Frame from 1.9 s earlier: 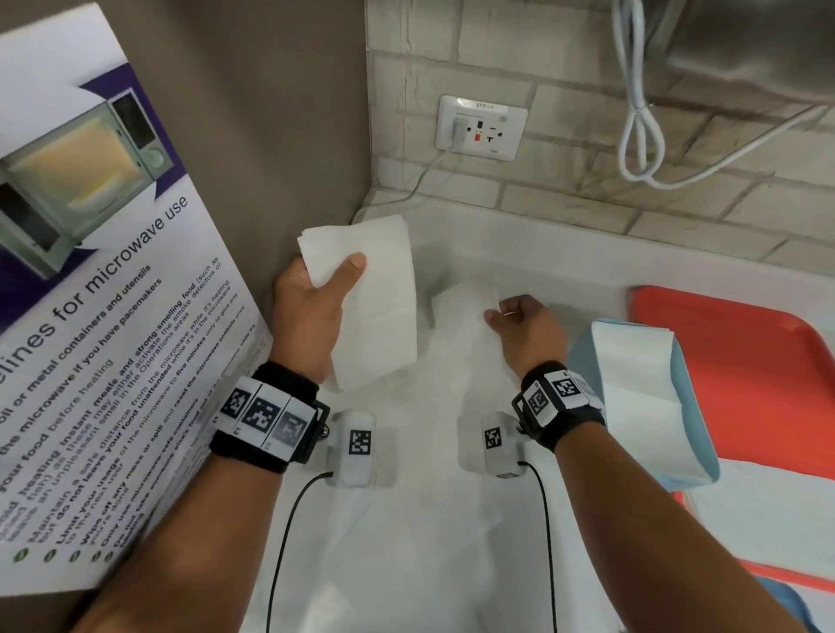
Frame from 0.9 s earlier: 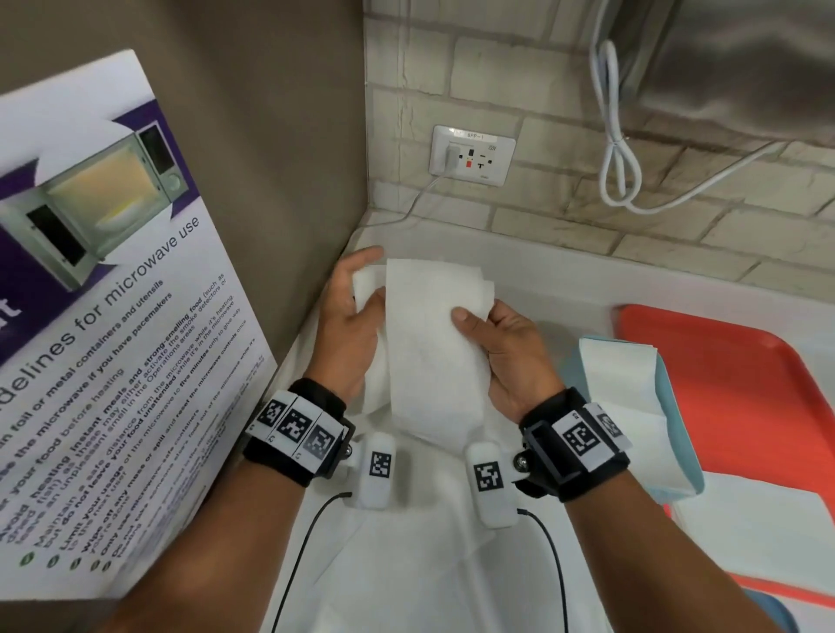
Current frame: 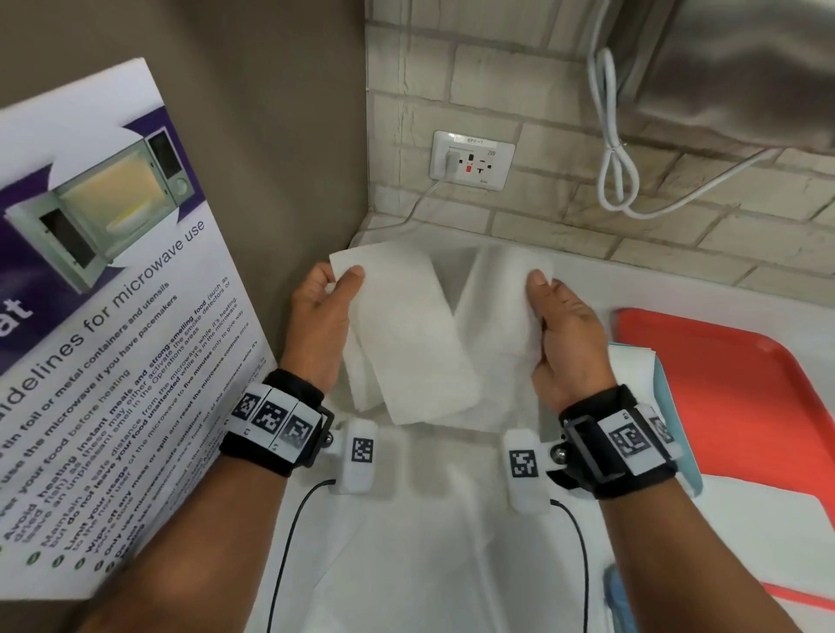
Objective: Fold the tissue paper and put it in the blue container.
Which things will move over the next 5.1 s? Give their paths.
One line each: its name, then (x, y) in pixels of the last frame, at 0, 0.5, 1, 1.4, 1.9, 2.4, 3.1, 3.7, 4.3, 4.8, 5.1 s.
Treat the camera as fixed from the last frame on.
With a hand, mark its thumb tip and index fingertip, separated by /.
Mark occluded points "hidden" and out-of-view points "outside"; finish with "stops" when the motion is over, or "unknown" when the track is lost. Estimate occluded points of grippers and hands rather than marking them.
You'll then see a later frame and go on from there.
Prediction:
stack of folded white tissues: (404, 333) (400, 338) (395, 350) (446, 351) (425, 334) (448, 375) (438, 404) (537, 395) (617, 411) (639, 403) (638, 407)
white tissue sheet: (502, 337) (480, 356) (458, 345) hidden hidden hidden hidden hidden hidden hidden hidden
left hand: (362, 271)/(360, 275) (405, 287)/(381, 249) (394, 307)/(412, 296) (427, 271)/(421, 287) (382, 275)/(378, 266) (392, 367)/(398, 337) (403, 394)/(383, 386) (514, 343)/(501, 314) (618, 367)/(609, 336) (643, 420)/(647, 381) (638, 427)/(643, 387)
right hand: (528, 277)/(518, 289) (514, 268)/(495, 265) (486, 281)/(476, 276) (461, 295)/(464, 292) (441, 380)/(444, 353) (506, 396)/(506, 383) (485, 409)/(482, 398) (567, 429)/(580, 424) (635, 446)/(655, 430) (591, 455)/(637, 489) (576, 484)/(630, 486)

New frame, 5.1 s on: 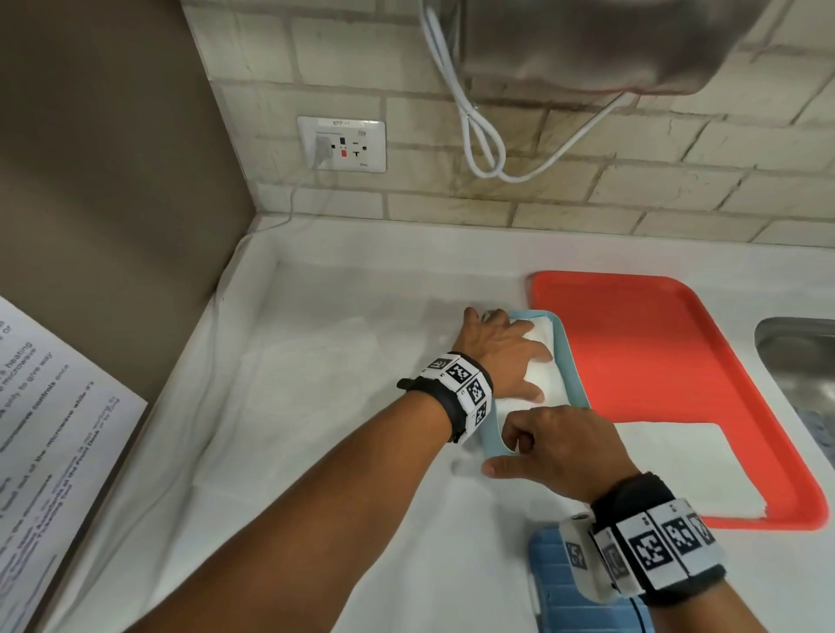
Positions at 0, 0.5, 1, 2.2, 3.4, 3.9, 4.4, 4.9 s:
stack of folded white tissues: hidden hidden hidden (331, 426) (247, 347) (230, 339) (270, 385) (301, 374)
white tissue sheet: hidden hidden hidden hidden (346, 435) (356, 396) (325, 379) hidden
left hand: (545, 392)/(549, 350) (518, 369)/(520, 341) (300, 416)/(301, 425) (285, 346)/(320, 358) (224, 322)/(234, 312) (196, 301)/(214, 320) (249, 310)/(287, 324) (288, 340)/(299, 332)
right hand: (478, 464)/(530, 455) (481, 431)/(517, 424) (375, 450)/(396, 421) (343, 396)/(363, 397) (331, 408)/(341, 419) (384, 355)/(385, 369) (354, 317)/(352, 329) (335, 331)/(333, 338)

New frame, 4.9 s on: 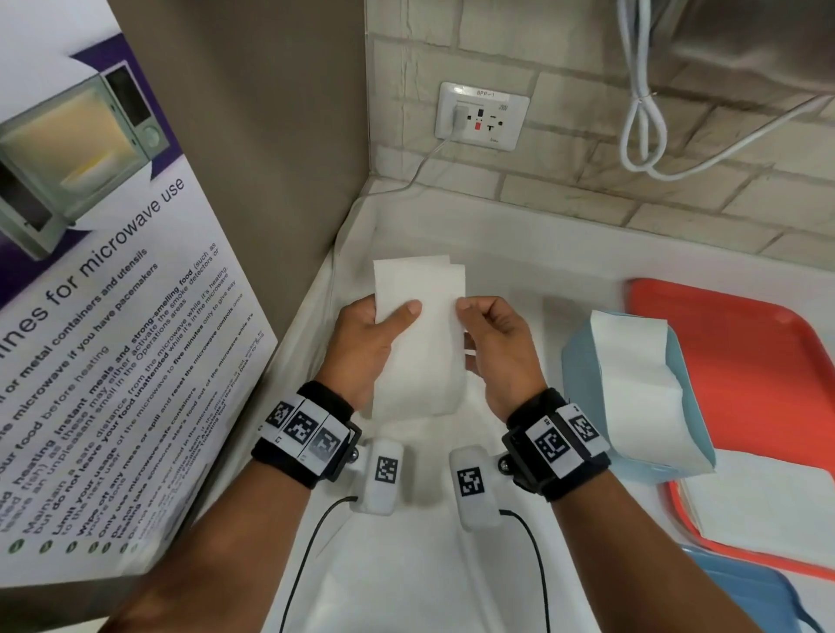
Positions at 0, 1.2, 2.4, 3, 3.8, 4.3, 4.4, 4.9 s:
stack of folded white tissues: (420, 339) (370, 307) (382, 285) (424, 342) (428, 332) (374, 280) (378, 292) (385, 302)
white tissue sheet: hidden hidden (450, 379) (431, 396) hidden hidden hidden hidden
left hand: (414, 304)/(422, 299) (353, 271)/(359, 267) (371, 262)/(379, 265) (419, 281)/(444, 304) (427, 299)/(420, 275) (376, 277)/(368, 251) (378, 279)/(370, 254) (378, 285)/(371, 260)
right hand: (459, 304)/(457, 310) (437, 394)/(452, 375) (467, 348)/(455, 342) (421, 316)/(444, 294) (441, 321)/(445, 320) (485, 381)/(493, 352) (479, 401)/(484, 362) (479, 376)/(496, 376)

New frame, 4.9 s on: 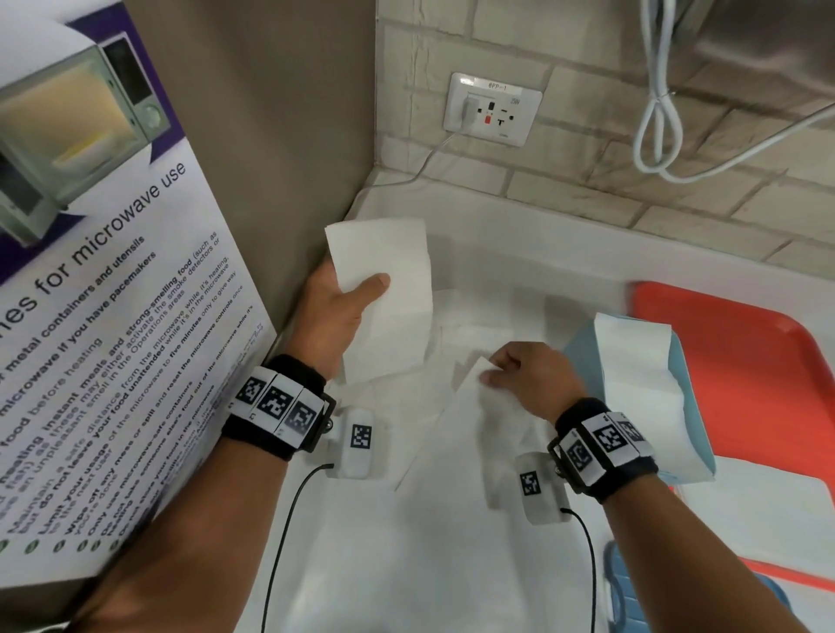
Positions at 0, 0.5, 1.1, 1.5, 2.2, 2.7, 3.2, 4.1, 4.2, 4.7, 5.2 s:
stack of folded white tissues: (388, 298) (426, 267) (457, 346) (436, 305) (373, 276) (370, 289) (383, 297) (438, 321) (435, 319) (401, 297) (370, 272)
white tissue sheet: (459, 437) (470, 374) hidden hidden hidden hidden hidden hidden hidden hidden hidden
white tissue sheet: hidden hidden hidden hidden hidden (468, 393) (476, 329) hidden hidden hidden hidden
left hand: (381, 280)/(374, 254) (433, 286)/(446, 283) (458, 308)/(465, 290) (420, 278)/(426, 256) (368, 252)/(357, 233) (362, 257)/(353, 238) (369, 267)/(372, 256) (419, 277)/(431, 265) (424, 288)/(428, 266) (387, 254)/(383, 235) (360, 240)/(356, 220)
right hand: (479, 375)/(497, 376) (453, 300)/(461, 292) (448, 281)/(460, 274) (451, 294)/(458, 287) (503, 322)/(508, 323) (484, 352)/(511, 355) (484, 287)/(473, 278) (454, 260)/(461, 269) (455, 262)/(458, 267) (429, 361)/(441, 363) (465, 402)/(498, 381)

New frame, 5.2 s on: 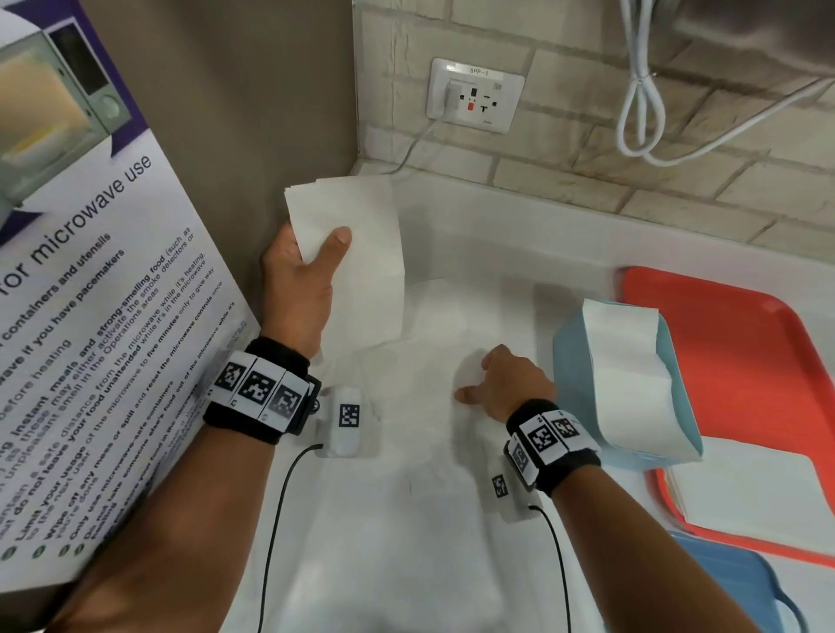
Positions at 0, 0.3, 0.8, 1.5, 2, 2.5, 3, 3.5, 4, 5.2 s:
stack of folded white tissues: (355, 265) (354, 267) (354, 278) (370, 280) (400, 329) (429, 301) (411, 258) (449, 341) (436, 294) (442, 346)
white tissue sheet: (424, 385) (424, 385) (436, 381) (504, 299) (462, 326) (477, 311) (500, 316) hidden hidden hidden
left hand: (343, 232)/(338, 213) (340, 233)/(334, 215) (340, 242)/(335, 226) (363, 246)/(320, 201) (409, 247)/(438, 256) (406, 255)/(407, 244) (408, 244)/(388, 207) (409, 244)/(418, 225) (394, 278)/(376, 244) (398, 346)/(386, 319)
right hand: (457, 392)/(489, 370) (471, 377)/(484, 383) (477, 357)/(493, 364) (520, 257)/(522, 214) (463, 264)/(466, 238) (491, 262)/(486, 257) (520, 266)/(518, 270) (476, 257)/(481, 275) (485, 349)/(493, 329) (481, 369)/(501, 344)

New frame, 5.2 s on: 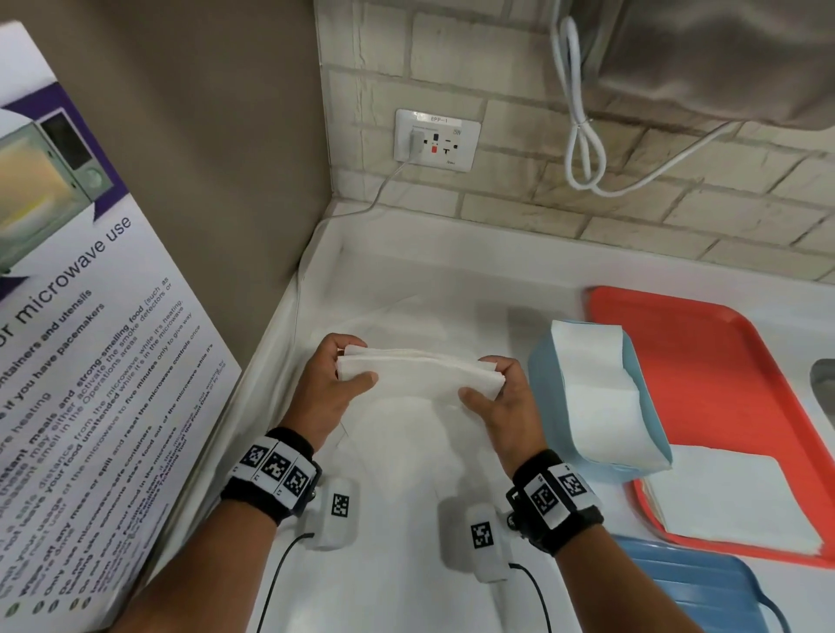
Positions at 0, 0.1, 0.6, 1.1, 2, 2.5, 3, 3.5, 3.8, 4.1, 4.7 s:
stack of folded white tissues: (420, 373) (419, 373) (427, 377) (596, 380) (609, 384) (606, 386) (614, 380) (607, 393) stops
white tissue sheet: hidden hidden hidden hidden hidden hidden hidden (416, 351) (416, 351) (411, 344) (442, 362)
left hand: (377, 376)/(364, 351) (378, 375)/(366, 349) (393, 340)/(380, 302) (602, 312)/(593, 287) (603, 410)/(609, 371) (603, 426)/(609, 375) (606, 418)/(612, 371) (391, 373)/(389, 380) (364, 378)/(357, 388) (377, 376)/(375, 383) (368, 341)/(404, 402)
right hand: (459, 393)/(476, 367) (462, 388)/(475, 372) (470, 396)/(471, 364) (622, 417)/(648, 387) (569, 466)/(578, 447) (582, 461)/(573, 445) (574, 460)/(581, 444) (431, 380)/(448, 355) (416, 369)/(454, 334) (434, 348)/(453, 339) (458, 328)/(444, 328)

